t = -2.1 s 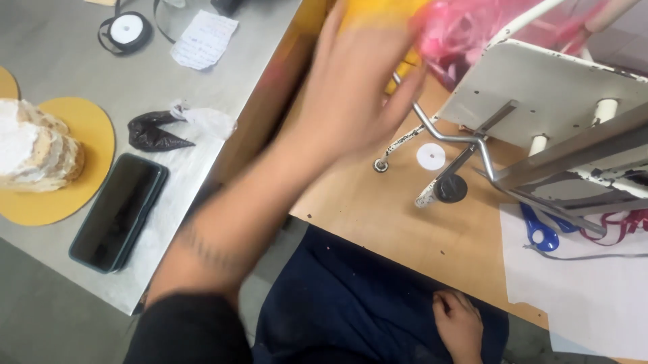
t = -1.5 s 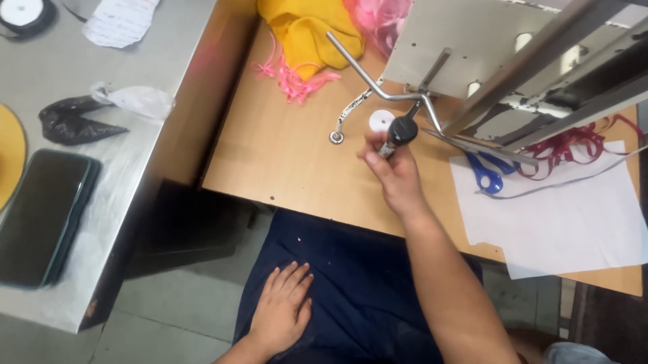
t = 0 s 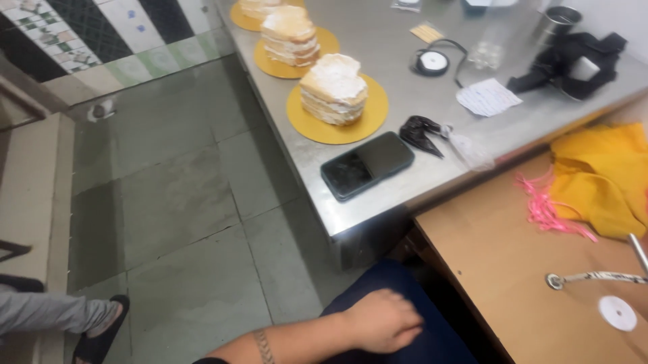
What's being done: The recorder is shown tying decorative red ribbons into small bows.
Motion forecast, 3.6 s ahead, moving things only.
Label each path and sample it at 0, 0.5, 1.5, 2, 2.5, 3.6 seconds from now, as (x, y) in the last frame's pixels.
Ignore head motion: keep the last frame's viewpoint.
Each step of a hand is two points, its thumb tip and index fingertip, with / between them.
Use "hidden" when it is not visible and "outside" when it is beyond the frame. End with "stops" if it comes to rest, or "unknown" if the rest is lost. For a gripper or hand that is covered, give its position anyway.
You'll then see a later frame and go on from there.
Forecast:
white crank handle with black knob: hidden hidden hidden outside (632, 338) hidden
left hand: (414, 336)/(409, 329) (335, 262)/(338, 224) (320, 243)/(310, 209) (309, 230)/(293, 197) (373, 302)/(384, 282) outside

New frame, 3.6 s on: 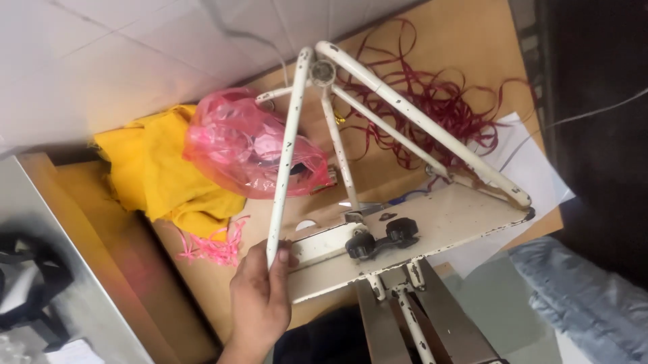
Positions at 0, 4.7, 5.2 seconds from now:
tangled pile of red ribbon: (430, 111) outside (277, 333)
left hand: (281, 250)/(285, 242) outside outside
right hand: outside/(343, 348) outside (313, 299)/(302, 265)

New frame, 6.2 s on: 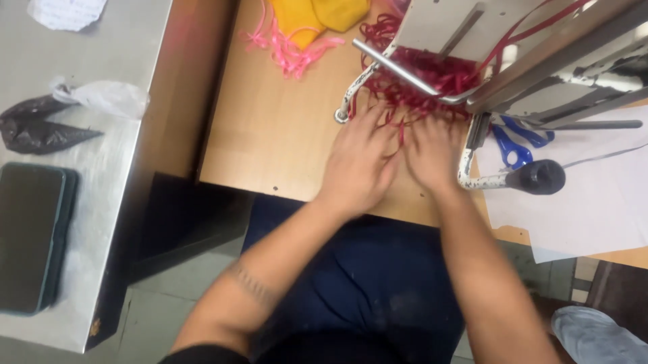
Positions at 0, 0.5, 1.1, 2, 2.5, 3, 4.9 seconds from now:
tangled pile of red ribbon: (420, 81) (408, 107) stops
left hand: (396, 163)/(395, 127) (366, 149)/(362, 158) (340, 233)/(358, 222) (342, 253)/(351, 239) (331, 238)/(337, 226) (356, 276)/(364, 269) unknown
right hand: (408, 134)/(414, 112) (391, 199)/(395, 187) (379, 149)/(377, 150) (382, 200)/(361, 198) (353, 258)/(346, 254) (363, 244)/(353, 237) (416, 180)/(418, 176)

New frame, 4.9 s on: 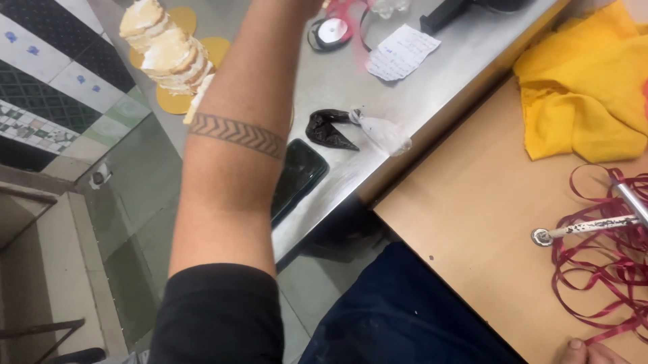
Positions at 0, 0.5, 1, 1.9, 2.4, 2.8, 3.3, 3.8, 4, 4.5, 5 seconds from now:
right hand: (577, 341)/(583, 340) (590, 362)/(593, 359) (601, 329)/(597, 327) outside/(529, 363) outside outside outside outside outside outside outside

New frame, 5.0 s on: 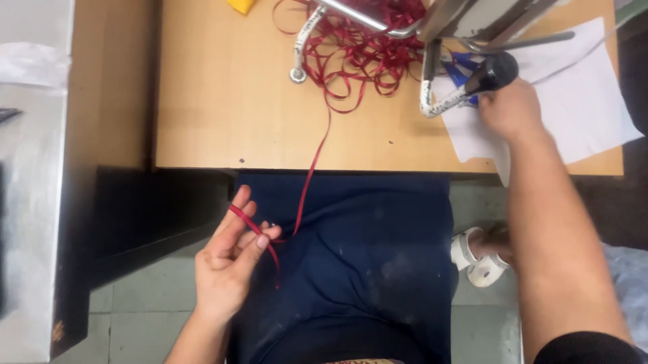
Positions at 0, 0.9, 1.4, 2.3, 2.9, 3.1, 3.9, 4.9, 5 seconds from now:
cut length of red ribbon: hidden hidden hidden (250, 196) (313, 177) (292, 182) (304, 201) (330, 241) (328, 244)
blue-handled scissors: (464, 76) (544, 89) (449, 174) (408, 137) (372, 151) stops
left hand: (260, 239)/(249, 204) (243, 251)/(234, 209) (255, 255)/(245, 211) (244, 196)/(220, 132) (308, 185)/(302, 126) (295, 185)/(282, 128) (311, 190)/(304, 144) (336, 249)/(334, 218) (331, 251)/(333, 225)
right hand: (486, 95)/(487, 84) (556, 121)/(574, 92) (475, 214)/(490, 155) (432, 157)/(430, 138) (357, 218)/(327, 209) (354, 244)/(324, 235) (380, 304)/(362, 300) (334, 266)/(342, 262) (331, 263)/(340, 261)

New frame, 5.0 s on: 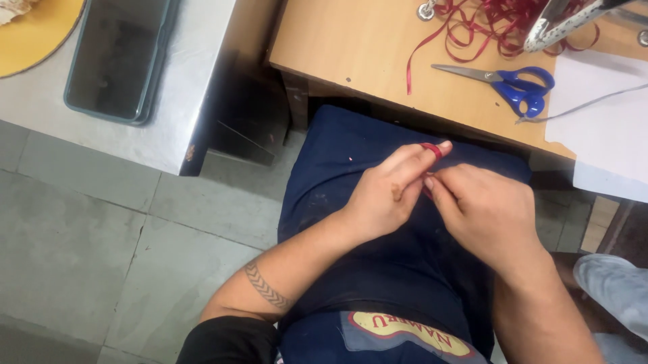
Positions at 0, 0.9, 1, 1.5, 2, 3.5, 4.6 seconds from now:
cut length of red ribbon: (428, 167) (435, 157) (437, 157) (436, 160) (433, 181) (427, 184) (430, 189)
left hand: (422, 179)/(446, 145) (418, 178)/(445, 146) (418, 180)/(445, 148) (425, 179)/(445, 144) (432, 192)/(448, 134) (424, 180)/(429, 127) (424, 198)/(439, 151)
right hand: (428, 183)/(435, 185) (428, 175)/(439, 184) (428, 171)/(437, 178) (438, 175)/(441, 170) (437, 186)/(445, 188) (513, 257)/(496, 239) (436, 187)/(448, 200)

